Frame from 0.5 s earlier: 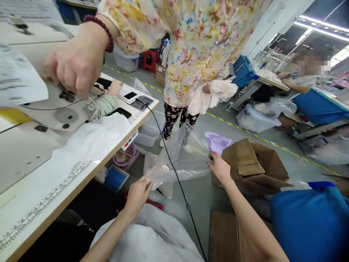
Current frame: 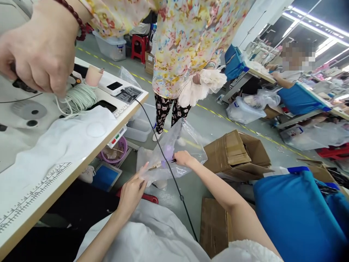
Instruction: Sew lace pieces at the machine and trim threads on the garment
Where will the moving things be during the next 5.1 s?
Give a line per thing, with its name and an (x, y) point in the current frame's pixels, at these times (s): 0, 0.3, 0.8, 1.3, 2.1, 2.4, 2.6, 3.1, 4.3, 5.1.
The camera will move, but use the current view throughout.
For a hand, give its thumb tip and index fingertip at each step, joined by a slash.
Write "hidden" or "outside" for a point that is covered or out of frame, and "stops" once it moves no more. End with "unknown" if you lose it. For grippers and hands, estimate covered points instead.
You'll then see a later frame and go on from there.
green and black thread snips: (173, 160) (187, 159) (154, 184) outside outside outside outside outside outside outside
large clear plastic bag: (173, 153) (170, 155) (127, 196) stops
white lace garment piece: (148, 173) (147, 175) (131, 191) outside outside outside outside outside outside outside
left hand: (146, 179)/(151, 177) (145, 181)/(149, 184) (130, 189)/(131, 194) outside outside outside outside outside outside outside
right hand: (171, 158)/(171, 154) (182, 163)/(183, 160) (178, 158)/(181, 161) outside outside outside outside outside outside outside

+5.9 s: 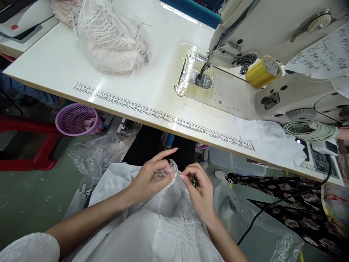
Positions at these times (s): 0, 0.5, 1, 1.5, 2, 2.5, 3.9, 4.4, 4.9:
green and black thread snips: (194, 180) (194, 178) (210, 168) (201, 176) (207, 175) (199, 171) (204, 168) (205, 168) (209, 170)
white lace garment piece: (169, 174) (169, 187) (170, 185) (172, 178) (175, 178) (175, 174) (176, 178) (178, 170) (182, 163)
left hand: (175, 174)/(172, 178) (180, 177)/(178, 181) (179, 179)/(171, 186) (178, 174)/(177, 178) (183, 171)/(176, 176) (185, 166)/(178, 173) (180, 166)/(175, 175) (175, 157)/(177, 158) (179, 170)/(177, 169)
right hand: (182, 174)/(183, 178) (187, 172)/(184, 172) (195, 164)/(197, 168) (185, 172)/(182, 177) (193, 172)/(191, 177) (184, 168)/(184, 172) (195, 162)/(197, 168) (192, 163)/(193, 169) (202, 158)/(202, 169)

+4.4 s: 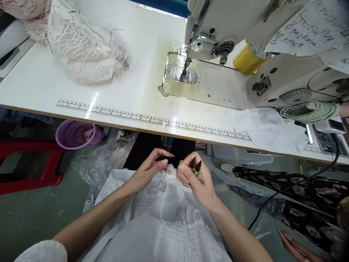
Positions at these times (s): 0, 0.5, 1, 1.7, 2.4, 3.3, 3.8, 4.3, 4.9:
green and black thread snips: (196, 168) (200, 170) (203, 175) (205, 176) (215, 172) (208, 169) (208, 177) (205, 177) (203, 178)
white lace garment piece: (170, 173) (173, 166) (172, 174) (173, 166) (179, 167) (178, 169) (178, 172) (178, 165) (179, 168)
left hand: (166, 160)/(169, 160) (171, 173)/(171, 172) (173, 174)/(166, 169) (175, 171)/(161, 181) (184, 176)/(177, 181) (184, 170)/(180, 175) (185, 172)/(180, 177) (177, 170)/(165, 168) (179, 173)/(170, 168)
right hand: (182, 165)/(184, 171) (192, 158)/(194, 169) (194, 163)/(196, 171) (192, 168)/(196, 173) (199, 164)/(202, 170) (193, 164)/(194, 163) (193, 173)/(192, 181) (199, 164)/(198, 172) (199, 165)/(198, 172)

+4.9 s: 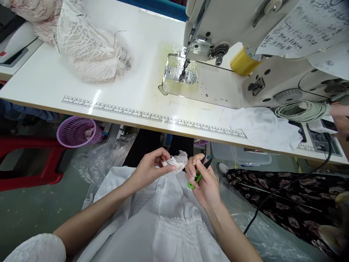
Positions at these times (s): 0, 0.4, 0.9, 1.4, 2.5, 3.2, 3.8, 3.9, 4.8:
green and black thread snips: (200, 171) (199, 168) (207, 165) (206, 164) (209, 164) (187, 159) (190, 162) (189, 163) (199, 170)
white lace garment piece: (177, 162) (177, 161) (181, 162) (181, 157) (178, 160) (167, 173) (166, 169) (166, 169) (171, 166)
left hand: (177, 166)/(169, 163) (180, 166)/(176, 168) (177, 157)/(170, 166) (183, 160)/(177, 165) (181, 160)/(170, 165) (172, 166)/(172, 168) (170, 163)/(164, 167) (170, 161)/(164, 167) (168, 172)/(168, 180)
right hand: (196, 158)/(195, 166) (193, 157)/(192, 166) (201, 154)/(202, 165) (200, 153)/(201, 164) (201, 151)/(203, 161) (172, 169)/(166, 159) (171, 167)/(178, 167) (172, 167)/(180, 169) (181, 172)/(180, 171)

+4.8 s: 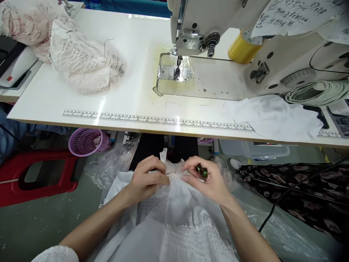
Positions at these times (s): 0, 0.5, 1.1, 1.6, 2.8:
green and black thread snips: (202, 172) (199, 169) (209, 177) (217, 182) (196, 179)
white lace garment piece: (171, 170) (175, 170) (162, 166) (174, 168) (171, 177)
left hand: (168, 176)/(169, 185) (168, 173)/(170, 184) (157, 174)/(162, 177) (170, 172)/(174, 176) (176, 168)/(176, 177)
right hand: (182, 176)/(181, 174) (184, 164)/(181, 168) (201, 169)/(199, 170) (197, 177)/(194, 158) (180, 170)/(175, 171)

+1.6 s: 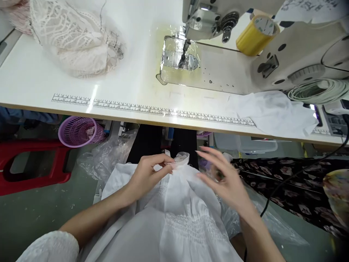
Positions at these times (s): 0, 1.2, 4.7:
green and black thread snips: (218, 175) (199, 172) hidden
white lace garment piece: (177, 161) (175, 170) hidden
left hand: (173, 165)/(177, 169) (180, 161)/(179, 169) unknown
right hand: (199, 170)/(197, 151) (183, 163)/(179, 164) unknown

